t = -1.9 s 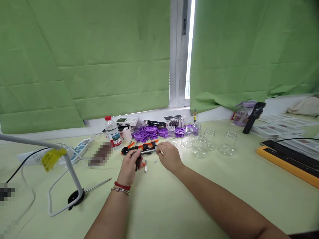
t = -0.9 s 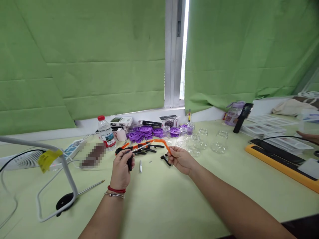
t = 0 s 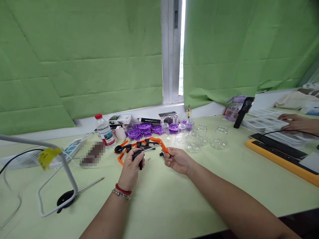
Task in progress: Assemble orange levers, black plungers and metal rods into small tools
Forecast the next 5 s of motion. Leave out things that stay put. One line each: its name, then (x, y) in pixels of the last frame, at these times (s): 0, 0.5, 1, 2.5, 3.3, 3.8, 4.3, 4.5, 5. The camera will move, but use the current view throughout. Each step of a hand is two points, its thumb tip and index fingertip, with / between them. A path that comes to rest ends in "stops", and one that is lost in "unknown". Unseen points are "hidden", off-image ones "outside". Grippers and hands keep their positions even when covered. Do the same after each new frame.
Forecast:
black round head with metal rod: (138, 157) (141, 158) (145, 162) (128, 156) (149, 165) (144, 165) (145, 159) (145, 158) (142, 156)
bent orange lever: (159, 141) (153, 150) (150, 158) (132, 150) (148, 160) (145, 159) (142, 158) (141, 158) (142, 150)
left hand: (143, 153)/(141, 150) (147, 156)/(145, 151) (141, 154)/(148, 152) (122, 149)/(127, 146) (144, 155)/(151, 157) (139, 152)/(148, 153) (140, 151)/(145, 149) (141, 153)/(145, 149) (140, 153)/(143, 152)
right hand: (165, 149)/(166, 151) (162, 152)/(161, 154) (158, 158)/(158, 159) (138, 171)/(136, 170) (145, 152)/(144, 151) (144, 161)/(141, 164) (145, 161)/(140, 159) (146, 161)/(139, 155) (149, 150)/(151, 146)

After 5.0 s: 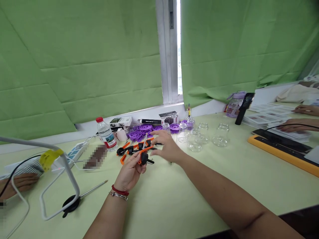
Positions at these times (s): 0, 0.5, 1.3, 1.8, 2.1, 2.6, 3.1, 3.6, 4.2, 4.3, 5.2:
black round head with metal rod: (144, 157) (137, 154) (138, 154) (136, 153) (138, 154) (139, 154) (140, 153) (140, 153) (140, 152) (140, 152) (138, 154)
bent orange lever: (144, 151) (134, 149) stops
black plunger: hidden (167, 157) (154, 155) (154, 155) (154, 156) (152, 155) (153, 153) (153, 154) stops
left hand: (142, 154)/(145, 153) (133, 152)/(133, 149) (133, 153)/(137, 149) (134, 153)/(137, 150) (135, 153)/(137, 150) (135, 152)/(140, 150) (138, 152)/(142, 149) (138, 152)/(142, 151) (137, 151)/(141, 152) stops
right hand: (151, 151)/(153, 146) (166, 159)/(170, 157) (156, 157)/(156, 158) (157, 156)/(154, 155) (157, 156)/(155, 155) (155, 157)/(154, 155) (157, 154)/(154, 154) (156, 155)/(154, 154) (157, 155)/(154, 155) (157, 155)/(154, 155) (155, 157)/(153, 156)

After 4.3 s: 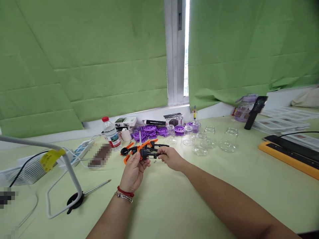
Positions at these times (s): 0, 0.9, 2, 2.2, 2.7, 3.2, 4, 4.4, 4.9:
black round head with metal rod: (144, 153) (142, 155) (132, 154) (132, 156) (133, 155) (136, 156) (146, 156) (147, 157) (149, 162)
bent orange lever: (140, 147) (139, 149) (136, 155) (137, 159) hidden hidden hidden hidden hidden
black plunger: (156, 155) (155, 157) (145, 163) (146, 163) (143, 162) (146, 161) (150, 159) (150, 160) (152, 164)
left hand: (141, 152)/(145, 152) (139, 153)/(143, 152) (134, 154)/(133, 148) (133, 153)/(131, 148) (135, 152)/(135, 146) (139, 153)/(138, 146) (159, 169)/(147, 146) (157, 168)/(147, 147) (158, 171)/(148, 147)
right hand: (160, 157)/(158, 156) (159, 158)/(157, 158) (145, 168)/(148, 166) (146, 171)/(147, 166) (145, 168)/(146, 170) (145, 166)/(148, 168) (150, 163)/(151, 167) (149, 163)/(152, 167) (149, 168)/(153, 170)

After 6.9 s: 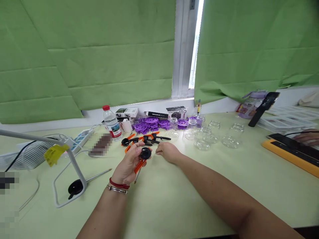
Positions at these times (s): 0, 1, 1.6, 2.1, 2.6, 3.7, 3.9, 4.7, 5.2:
black round head with metal rod: (146, 153) (152, 162) (155, 164) (156, 165) (155, 165) (152, 160) (141, 153) (142, 154) (145, 157)
bent orange lever: (140, 165) (145, 172) (147, 174) (147, 175) (146, 174) (144, 170) (136, 164) (137, 165) (140, 168)
black plunger: hidden hidden hidden hidden hidden (146, 153) (134, 147) (136, 149) (140, 151)
tiny metal screw: hidden hidden hidden hidden hidden hidden (152, 164) (153, 171) (153, 161)
left hand: (143, 146)/(144, 144) (152, 149)/(154, 155) (154, 151)/(157, 157) (155, 153)/(156, 159) (154, 152)/(156, 157) (145, 144)/(154, 154) (132, 139)/(144, 146) (135, 140)/(142, 147) (141, 142)/(147, 150)

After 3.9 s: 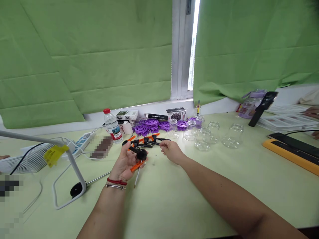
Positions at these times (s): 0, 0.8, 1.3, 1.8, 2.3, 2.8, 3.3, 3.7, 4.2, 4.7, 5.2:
black round head with metal rod: (142, 155) (142, 156) (146, 159) (156, 168) (156, 168) (157, 169) (156, 170) (156, 169) (156, 169) (156, 169) (145, 152)
bent orange lever: (137, 166) (138, 167) (140, 170) (147, 177) (148, 177) (148, 178) (147, 178) (147, 178) (147, 177) (147, 177) (143, 165)
black plunger: (134, 149) (136, 151) (140, 153) (153, 161) (154, 162) (154, 162) (154, 163) (153, 162) (153, 162) (153, 161) (138, 150)
tiny metal screw: (153, 165) (153, 173) (154, 163) hidden hidden hidden hidden hidden hidden hidden hidden
left hand: (132, 141)/(144, 147) (136, 142)/(143, 149) (141, 144)/(147, 152) (154, 151)/(160, 162) (154, 152)/(160, 161) (155, 152)/(160, 162) (155, 152)/(159, 161) (155, 152)/(159, 162) (155, 152)/(159, 162) (155, 152)/(159, 163) (135, 143)/(147, 146)
right hand: (162, 148)/(158, 147) (155, 175)/(152, 173) (157, 163)/(155, 165) (157, 159)/(155, 161) (157, 160)/(156, 162) (156, 165)/(155, 163) (159, 169)/(159, 162) (161, 172)/(160, 162) (160, 171)/(160, 162) (159, 167)/(161, 160) (152, 157)/(153, 168)

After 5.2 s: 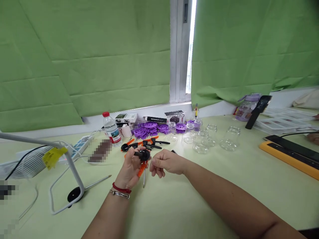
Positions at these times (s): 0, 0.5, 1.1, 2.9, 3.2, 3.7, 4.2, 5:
black round head with metal rod: (144, 155) (134, 150) (146, 139) stops
bent orange lever: (142, 169) (138, 156) (150, 135) (152, 137) stops
black plunger: (138, 154) (145, 156) (155, 139) (160, 140) stops
black round head with metal rod: (76, 195) (76, 195) (76, 195) hidden (126, 183) (144, 183) stops
left hand: (135, 147)/(146, 149) (137, 149)/(133, 141) (128, 153)/(125, 151) (116, 149)/(111, 148) (120, 147)/(115, 148) (128, 148)/(124, 155) (127, 149)/(125, 158) (130, 161)/(125, 157)
right hand: (151, 160)/(152, 172) (147, 161)/(147, 168) (156, 138)/(156, 139) unknown

